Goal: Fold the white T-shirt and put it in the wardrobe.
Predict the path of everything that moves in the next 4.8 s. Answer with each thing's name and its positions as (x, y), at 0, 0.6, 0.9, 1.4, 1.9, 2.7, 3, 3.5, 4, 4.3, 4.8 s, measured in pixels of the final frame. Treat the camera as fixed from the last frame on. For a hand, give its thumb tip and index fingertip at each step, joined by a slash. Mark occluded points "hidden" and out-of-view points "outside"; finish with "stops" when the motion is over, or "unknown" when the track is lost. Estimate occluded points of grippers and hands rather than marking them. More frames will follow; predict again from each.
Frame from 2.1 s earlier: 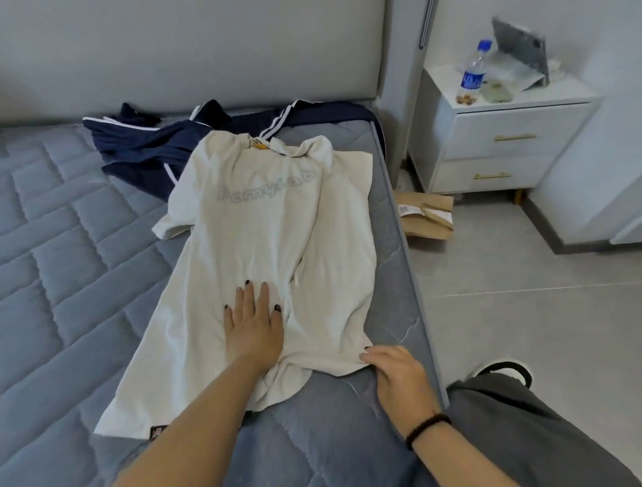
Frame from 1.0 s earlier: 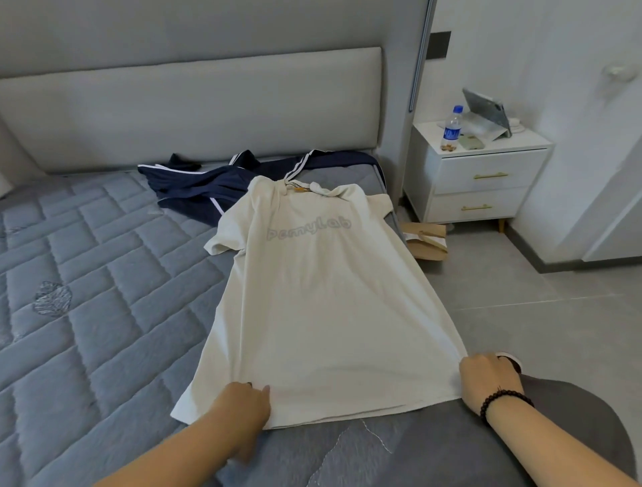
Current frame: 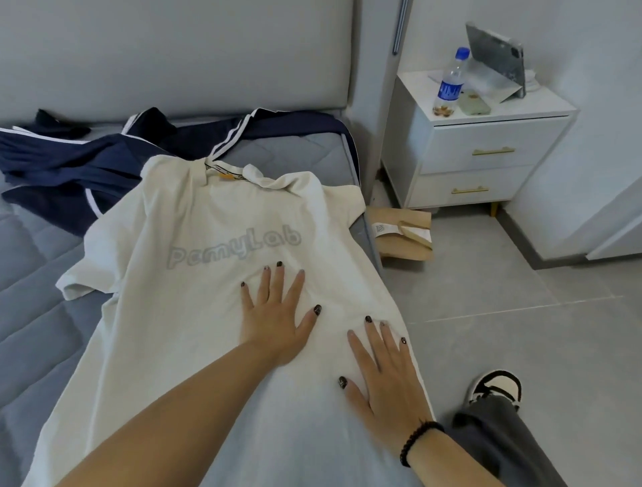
white T-shirt: (236, 326) (237, 297) (237, 286) (236, 290) (242, 297) (244, 291) (265, 291) (270, 299) (270, 310) (258, 303) (247, 308)
left hand: (313, 306)/(296, 266) (314, 293)/(302, 261) (312, 295)/(302, 265) (312, 296)/(301, 264) (318, 296)/(307, 257) (310, 289)/(305, 261) (312, 267)/(297, 249) (414, 285)/(377, 282) (406, 341)/(400, 350) (331, 296)/(325, 274) (318, 311)/(299, 280)
right hand: (345, 376)/(353, 329) (351, 208)/(352, 209) (400, 176)/(406, 179) (375, 250)/(372, 255) (435, 239)/(428, 237) (381, 258)/(367, 261) (396, 276)/(389, 270) (399, 272)/(395, 270) (419, 280)/(411, 269) (424, 233)/(422, 226) (336, 283)/(323, 274)

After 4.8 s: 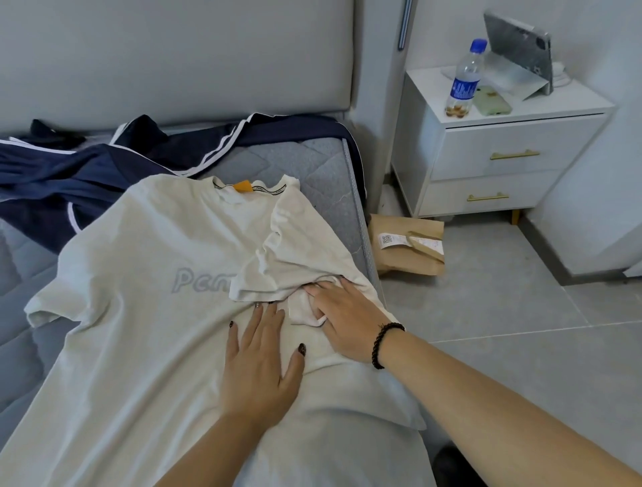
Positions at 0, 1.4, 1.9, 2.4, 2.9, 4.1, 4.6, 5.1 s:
white T-shirt: (221, 341) (235, 303) (229, 316) (229, 330) (223, 404) outside outside (192, 425)
left hand: (298, 349)/(283, 309) (334, 252)/(325, 214) (294, 233)/(276, 225) (297, 287)/(269, 275) (301, 440)/(296, 398) outside outside (60, 422)/(31, 393)
right hand: (324, 312)/(310, 301) (355, 328)/(356, 296) (390, 318)/(392, 311) (381, 343)/(385, 357) (405, 472)/(406, 484) outside outside (228, 439)/(244, 386)

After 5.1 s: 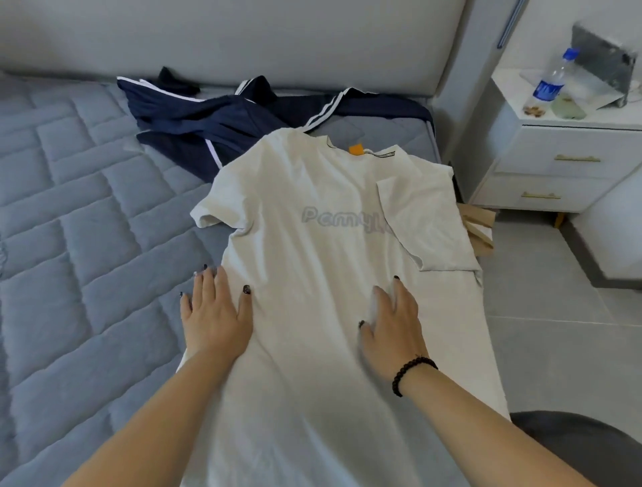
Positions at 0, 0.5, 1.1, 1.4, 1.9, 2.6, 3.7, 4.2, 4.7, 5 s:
white T-shirt: (336, 306) (349, 261) (358, 239) (360, 245) (365, 252) (358, 229) (356, 226) (356, 244) (356, 312) (350, 376)
left hand: (243, 288)/(216, 268) (229, 236)/(228, 238) (285, 207)/(296, 182) (294, 231)/(304, 202) (296, 205)/(294, 184) (306, 158)/(293, 177) (315, 178)/(315, 171) (343, 184)/(324, 177) (307, 308)/(315, 277) (293, 389)/(307, 346)
right hand: (366, 316)/(375, 286) (305, 264)/(315, 238) (306, 272)/(316, 251) (306, 271)/(317, 248) (308, 270)/(316, 255) (405, 188)/(401, 182) (395, 166)/(401, 158) (396, 178)/(405, 162) (440, 321)/(425, 316) (433, 394)/(429, 387)

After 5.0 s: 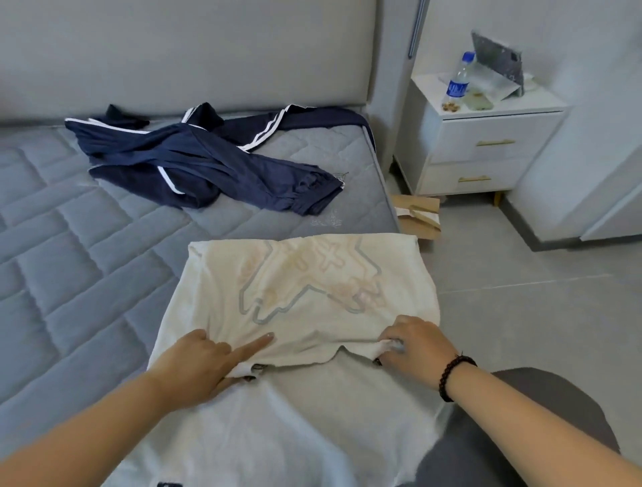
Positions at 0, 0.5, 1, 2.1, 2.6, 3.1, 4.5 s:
white T-shirt: (301, 346) (300, 392) (306, 404) (373, 376) (394, 365) (406, 333) (276, 366)
left hand: (252, 366)/(263, 329) outside/(244, 433) (277, 457)/(258, 460) (425, 275)/(425, 275) (435, 241)/(443, 242) (450, 205)/(438, 200) (207, 329)/(182, 321)
right hand: (376, 350)/(374, 347) (417, 462)/(402, 457) (440, 410)/(445, 392) (436, 405)/(459, 387) (465, 377)/(482, 383) (511, 326)/(535, 337) (230, 438)/(217, 425)

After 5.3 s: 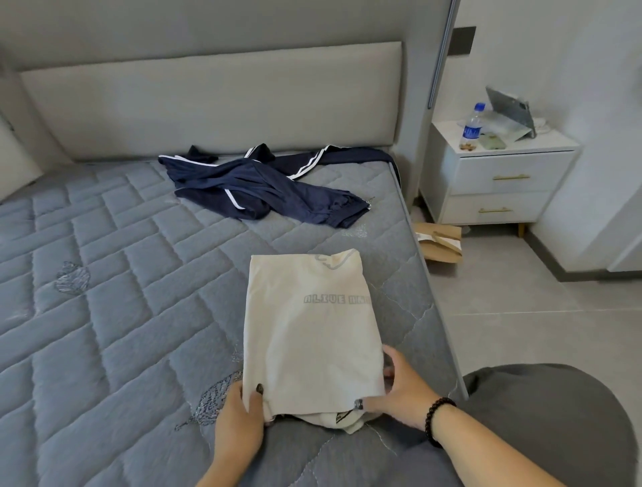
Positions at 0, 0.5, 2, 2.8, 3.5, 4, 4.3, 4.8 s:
white T-shirt: (312, 339) (312, 338) (315, 282) (319, 293) (318, 299) (319, 300) (333, 311) (445, 280)
left hand: (256, 387)/(255, 391) (255, 388)/(255, 397) (262, 253)/(261, 257) (264, 298)/(255, 294) (318, 297)/(307, 278) (281, 293)/(247, 295) (295, 300)/(293, 309) (392, 251)/(393, 247)
right hand: (355, 404)/(372, 353) (393, 396)/(380, 381) (349, 240)/(373, 231) (370, 285)/(374, 287) (337, 298)/(343, 275) (356, 290)/(386, 274) (369, 304)/(374, 304) (501, 278)/(504, 270)

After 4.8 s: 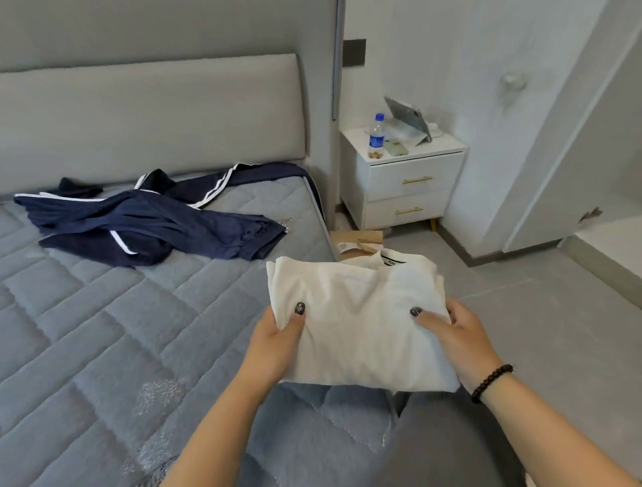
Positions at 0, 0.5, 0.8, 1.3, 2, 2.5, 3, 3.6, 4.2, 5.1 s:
white T-shirt: (359, 323) (534, 277) (559, 243) outside outside outside hidden hidden hidden hidden
left hand: (300, 300)/(301, 294) (484, 231)/(465, 226) (522, 204)/(508, 204) outside/(638, 28) outside outside outside unknown
right hand: (412, 310)/(414, 301) (600, 284)/(604, 271) (614, 251)/(618, 243) outside outside unknown

